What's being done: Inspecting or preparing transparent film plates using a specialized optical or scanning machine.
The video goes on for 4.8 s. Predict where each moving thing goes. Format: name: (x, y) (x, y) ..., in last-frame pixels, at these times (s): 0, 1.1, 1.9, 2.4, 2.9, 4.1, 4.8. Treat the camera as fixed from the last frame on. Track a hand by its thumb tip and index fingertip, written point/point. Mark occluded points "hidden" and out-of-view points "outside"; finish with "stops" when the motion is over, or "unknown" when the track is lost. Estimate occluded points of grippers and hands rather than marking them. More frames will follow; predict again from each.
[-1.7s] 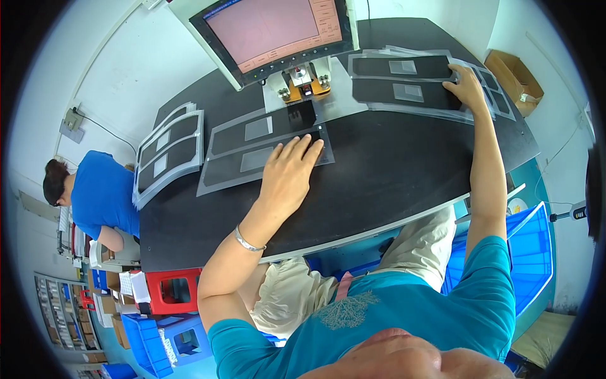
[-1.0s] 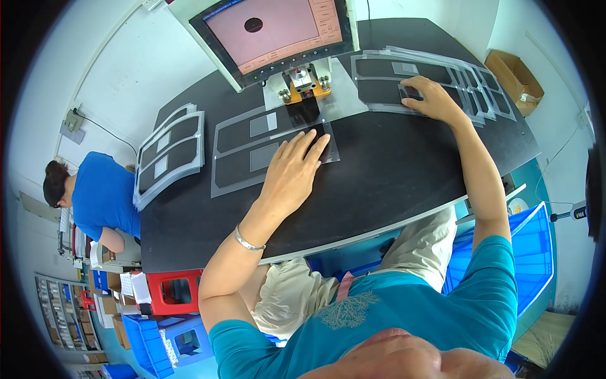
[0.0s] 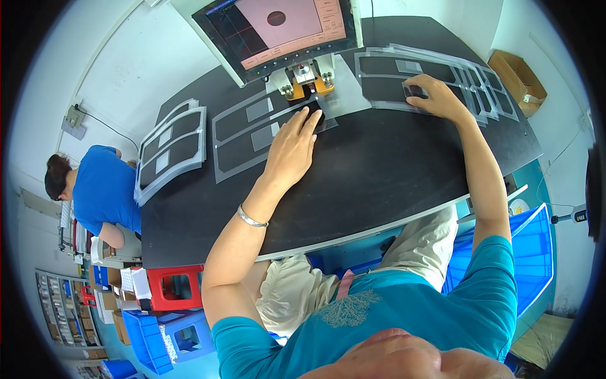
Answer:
clear film sheet with two black panels: (262, 123) (253, 110) (338, 146) (367, 117) (366, 114) (366, 99) (371, 83)
clear film sheet with two black panels: (164, 148) (164, 148) (164, 148) (164, 148) (164, 148) (166, 138) (229, 141)
left hand: (311, 134)/(317, 111) (284, 125)/(297, 104) (340, 203)/(364, 181) (196, 173)/(187, 152) (179, 165)/(181, 155) (169, 154)/(168, 148) (275, 139)/(284, 122)
right hand: (410, 100)/(407, 82) (409, 97)/(405, 80) (386, 102)/(379, 86) (414, 85)/(410, 71) (413, 84)/(409, 71) (410, 79)/(412, 64) (418, 73)/(425, 58)

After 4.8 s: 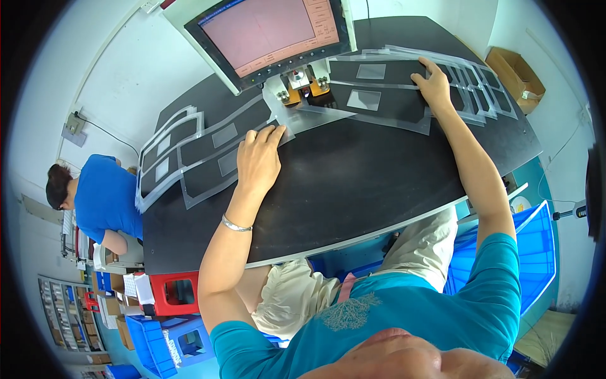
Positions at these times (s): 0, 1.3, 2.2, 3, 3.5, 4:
clear film sheet with two black panels: (367, 85) (410, 79) stops
clear film sheet with two black panels: (226, 149) (265, 143) (265, 143) (259, 130) (259, 125) (251, 114)
left hand: (272, 145)/(281, 127) (315, 156)/(328, 138) (309, 164)/(322, 149) (303, 142)/(313, 124) (288, 144)/(302, 134) (280, 128)/(293, 112)
right hand: (414, 74)/(421, 58) (408, 83)/(408, 63) (411, 97)/(409, 82) stops

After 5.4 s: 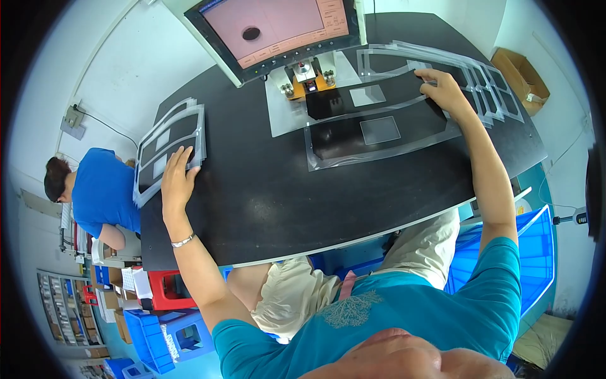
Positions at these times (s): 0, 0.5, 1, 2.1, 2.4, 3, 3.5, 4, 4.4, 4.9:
clear film sheet with two black panels: (373, 112) (373, 111) (372, 95) (374, 77) (374, 77) (415, 78) stops
clear film sheet with two black panels: (161, 151) (163, 150) (166, 149) (226, 140) (225, 140) (267, 138) (266, 135) (263, 125) stops
left hand: (195, 167)/(188, 147) (181, 155)/(177, 149) (194, 159)/(193, 151) (273, 134)/(281, 118) (271, 137)/(279, 116) (308, 158)/(329, 140) (310, 156)/(328, 136) (310, 135)/(320, 119) (305, 137)/(320, 114) (291, 140)/(306, 129)
right hand: (424, 87)/(417, 72) (421, 86)/(414, 70) (424, 79)/(421, 63) (421, 70)/(427, 57) (417, 72)/(425, 56) (443, 75)/(447, 57) (412, 91)/(412, 73) (414, 95)/(412, 79) unknown

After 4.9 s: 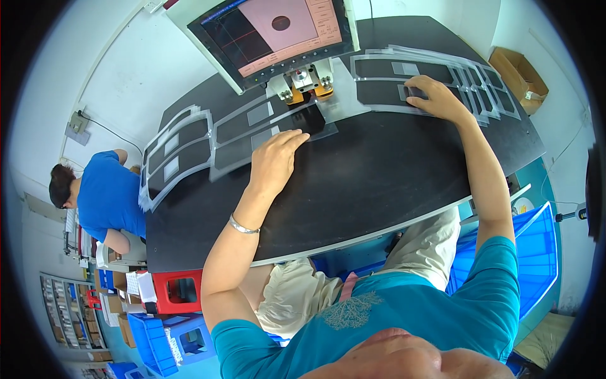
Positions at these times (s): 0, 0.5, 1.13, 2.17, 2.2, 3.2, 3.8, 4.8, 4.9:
clear film sheet with two black panels: (262, 126) (253, 115) (253, 114) (371, 112) (371, 112) (372, 113) (371, 98) (369, 81) (369, 81)
clear film sheet with two black panels: (171, 156) (171, 156) (171, 156) (169, 159) (169, 158) (219, 146) (222, 146) (228, 148) (228, 148)
left hand: (291, 144)/(305, 133) (282, 125)/(297, 110) (283, 123)/(293, 108) (203, 163)/(209, 144) (202, 162)/(208, 145) (264, 144)/(273, 128) (267, 148)/(276, 131) (271, 149)/(282, 131) (270, 149)/(282, 131)
right hand: (411, 98)/(408, 83) (411, 98)/(408, 83) (402, 92)/(397, 77) (419, 88)/(413, 74) (420, 87)/(414, 73) (417, 91)/(411, 74) (415, 82)/(416, 66) (418, 68)/(424, 57) (418, 67)/(423, 60)

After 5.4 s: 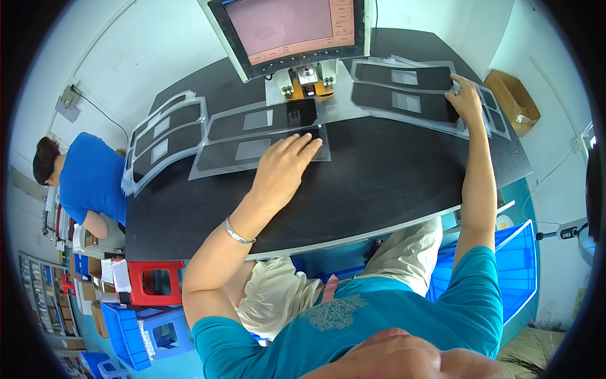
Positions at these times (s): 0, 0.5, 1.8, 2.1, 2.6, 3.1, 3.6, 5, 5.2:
clear film sheet with two black panels: (256, 135) (261, 134) (260, 119) (254, 108) (253, 104) (286, 125) (368, 123) (368, 104) (368, 103)
left hand: (300, 157)/(313, 140) (301, 157)/(321, 138) (292, 143)/(302, 131) (288, 124)/(296, 114) (282, 119)/(294, 103) (306, 144)/(326, 131) (206, 159)/(209, 131) (192, 152)/(193, 144) (178, 128)/(178, 124)
right hand: (449, 92)/(453, 74) (403, 106)/(400, 87) (407, 114)/(405, 96) (406, 114)/(404, 96) (406, 107)/(403, 90) (378, 109)/(371, 106) (416, 99)/(411, 88) (418, 95)/(417, 80) (417, 95)/(418, 80)

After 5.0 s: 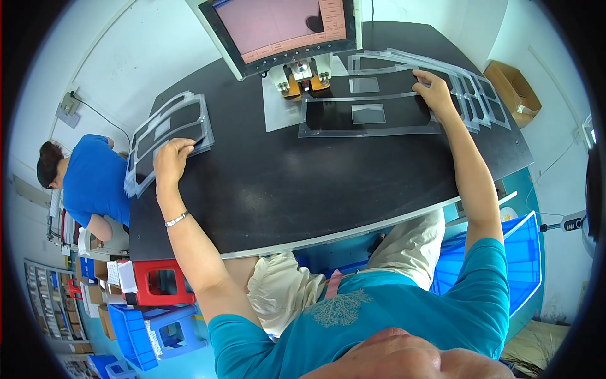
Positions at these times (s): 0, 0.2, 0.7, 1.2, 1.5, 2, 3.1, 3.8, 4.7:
clear film sheet with two black panels: (365, 98) (365, 97) (364, 96) (368, 82) (365, 80) (365, 81) (406, 83) stops
clear film sheet with two black panels: (163, 138) (165, 129) (215, 129) (221, 130) (222, 130) (223, 131) (261, 127) (259, 123) (258, 115)
left hand: (192, 151)/(193, 143) (177, 128)/(177, 124) (261, 133)/(268, 117) (277, 131)/(280, 121) (278, 133)/(280, 123) (272, 133)/(278, 119) (310, 151)/(321, 136) (314, 140)/(318, 122) (292, 138)/(300, 124)
right hand: (415, 86)/(414, 71) (414, 86)/(415, 71) (410, 82)/(412, 70) (413, 80)/(419, 65) (410, 79)/(416, 65) (410, 81)/(416, 66) (407, 89)/(406, 73) (403, 100)/(399, 85) (402, 100)/(399, 87)

